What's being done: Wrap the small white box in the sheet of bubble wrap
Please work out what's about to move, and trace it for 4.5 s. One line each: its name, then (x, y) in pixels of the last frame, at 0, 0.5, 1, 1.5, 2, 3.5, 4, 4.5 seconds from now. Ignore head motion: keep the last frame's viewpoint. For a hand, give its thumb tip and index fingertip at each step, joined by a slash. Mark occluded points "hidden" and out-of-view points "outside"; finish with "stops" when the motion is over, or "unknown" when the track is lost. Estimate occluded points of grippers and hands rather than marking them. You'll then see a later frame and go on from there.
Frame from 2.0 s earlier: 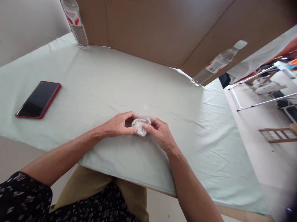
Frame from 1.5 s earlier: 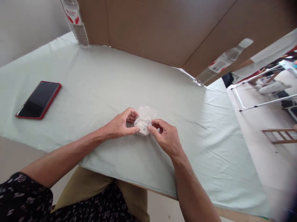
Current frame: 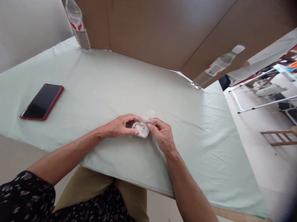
left hand: (139, 133)/(142, 124) (139, 132)/(139, 107) (139, 132)/(141, 112) (139, 129)/(140, 111) (139, 129)/(140, 111) (137, 122)/(141, 117) (135, 125)/(141, 118) (134, 124)/(140, 118)
right hand: (149, 123)/(146, 124) (139, 134)/(143, 123) (138, 133)/(140, 126) (140, 129)/(144, 117) (143, 126)/(146, 115) (143, 131)/(149, 112) (140, 132)/(143, 115) (141, 132)/(146, 116)

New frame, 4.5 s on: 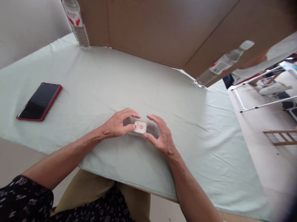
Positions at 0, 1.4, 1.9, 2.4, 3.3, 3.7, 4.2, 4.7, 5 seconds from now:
small white box with red logo: (140, 128) (144, 131) (142, 134) (143, 134) (143, 134) (143, 134) (143, 134) (147, 128) (174, 118)
sheet of bubble wrap: (140, 128) (145, 128) (150, 127) (151, 127) (143, 121) (142, 121) (143, 128) (144, 126) (143, 124)
left hand: (135, 125)/(141, 119) (138, 135)/(144, 112) (139, 136)/(144, 128) (138, 128)/(137, 129) (123, 117)/(127, 112) (125, 116)/(127, 108) (130, 114)/(126, 121) (126, 116)/(128, 114) (123, 116)/(125, 117)
right hand: (142, 133)/(147, 117) (159, 127)/(158, 112) (175, 119)/(172, 106) (162, 119)/(169, 109) (160, 126)/(161, 123) (144, 138)/(147, 122) (147, 183)/(134, 173) (147, 133)/(144, 122) (170, 122)/(174, 112)

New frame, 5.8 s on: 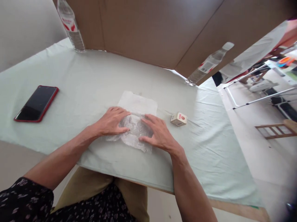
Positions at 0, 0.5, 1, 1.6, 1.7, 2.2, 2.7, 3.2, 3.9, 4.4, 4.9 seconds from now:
small white box with red logo: (179, 120) (174, 116) (138, 124) (137, 122) (137, 122) (137, 122) (137, 123) (135, 124) (138, 122) (138, 125) (137, 128)
sheet of bubble wrap: (135, 120) (136, 122) (137, 123) (137, 123) (137, 123) (137, 123) (137, 123) (134, 123) (138, 114) (140, 116) (138, 118)
left hand: (128, 127)/(132, 114) (127, 134)/(133, 112) (128, 138)/(135, 114) (128, 138)/(135, 114) (128, 138)/(136, 114) (128, 138)/(135, 115) (128, 138)/(135, 115) (124, 122)/(132, 116) (133, 124)/(132, 124) (138, 123)/(131, 125) (138, 126)/(134, 126)
right hand: (140, 135)/(141, 119) (169, 118)/(175, 110) (138, 129)/(138, 116) (137, 128)/(138, 115) (137, 128)/(138, 114) (138, 129)/(138, 116) (137, 130)/(137, 116) (137, 154)/(135, 146) (145, 121)/(145, 124) (145, 122)/(145, 124) (145, 126)/(146, 129)

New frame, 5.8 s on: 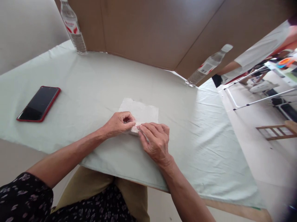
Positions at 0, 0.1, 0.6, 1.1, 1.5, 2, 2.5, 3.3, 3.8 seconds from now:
small white box with red logo: (135, 129) (135, 129) (133, 128) (134, 128) (134, 127) (138, 129) (139, 131) (142, 131) (139, 132)
sheet of bubble wrap: (139, 116) (139, 116) (136, 117) (136, 117) (140, 116) (148, 118) (146, 123) (143, 119) (140, 118)
left hand: (134, 123)/(132, 125) (134, 124)/(133, 124) (123, 120)/(124, 115) (125, 125)/(118, 122) (128, 124)/(125, 123) (134, 128)/(137, 126) (136, 129)/(138, 129) (137, 130)/(138, 129) (137, 128)/(135, 123)
right hand: (141, 131)/(138, 127) (140, 131)/(137, 127) (140, 130)/(132, 123) (141, 129)/(133, 125) (140, 130)/(132, 123) (138, 136)/(137, 130) (161, 136)/(163, 130) (145, 124)/(155, 112) (144, 132)/(140, 115)

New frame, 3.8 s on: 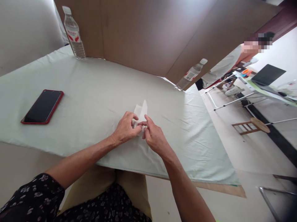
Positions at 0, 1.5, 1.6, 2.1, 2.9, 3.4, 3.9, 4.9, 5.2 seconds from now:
sheet of bubble wrap: (141, 117) (141, 124) (141, 126) (141, 127) (140, 123) stops
left hand: (139, 126)/(137, 122) (140, 128)/(138, 112) (141, 129)/(139, 119) (138, 127)/(139, 123) (143, 130)/(142, 117) (144, 130)/(143, 117) (143, 130)/(143, 117) (142, 127)/(143, 120) (141, 128)/(142, 116)
right hand: (145, 129)/(141, 115) (142, 123)/(140, 123) (144, 126)/(142, 126) (142, 129)/(142, 123) (142, 125)/(139, 122) (146, 124)/(142, 121) (146, 123)/(144, 120) (141, 131)/(146, 115) (142, 130)/(146, 115)

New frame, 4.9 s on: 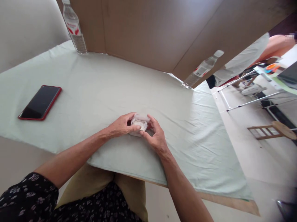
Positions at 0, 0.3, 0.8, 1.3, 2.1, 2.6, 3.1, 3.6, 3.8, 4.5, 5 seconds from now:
small white box with red logo: (139, 127) (140, 128) (139, 131) (137, 125) (138, 122) (138, 121) (136, 122) (135, 122) (135, 123) (136, 122) (137, 131)
left hand: (140, 127)/(142, 120) (139, 129)/(141, 115) (139, 129)/(142, 115) (138, 120)/(137, 112) (132, 113)/(134, 109) (135, 120)/(135, 108) (131, 118)/(134, 106) (133, 120)/(136, 109) (133, 119)/(135, 108) (134, 123)/(136, 110) (136, 129)/(140, 113)
right hand: (140, 131)/(146, 115) (141, 131)/(146, 115) (146, 115)/(146, 108) (142, 120)/(140, 115) (152, 119)/(148, 118) (137, 127)/(139, 111) (136, 129)/(138, 113) (140, 125)/(137, 121) (141, 124)/(137, 123) (139, 122)/(136, 121) (151, 114)/(148, 115)

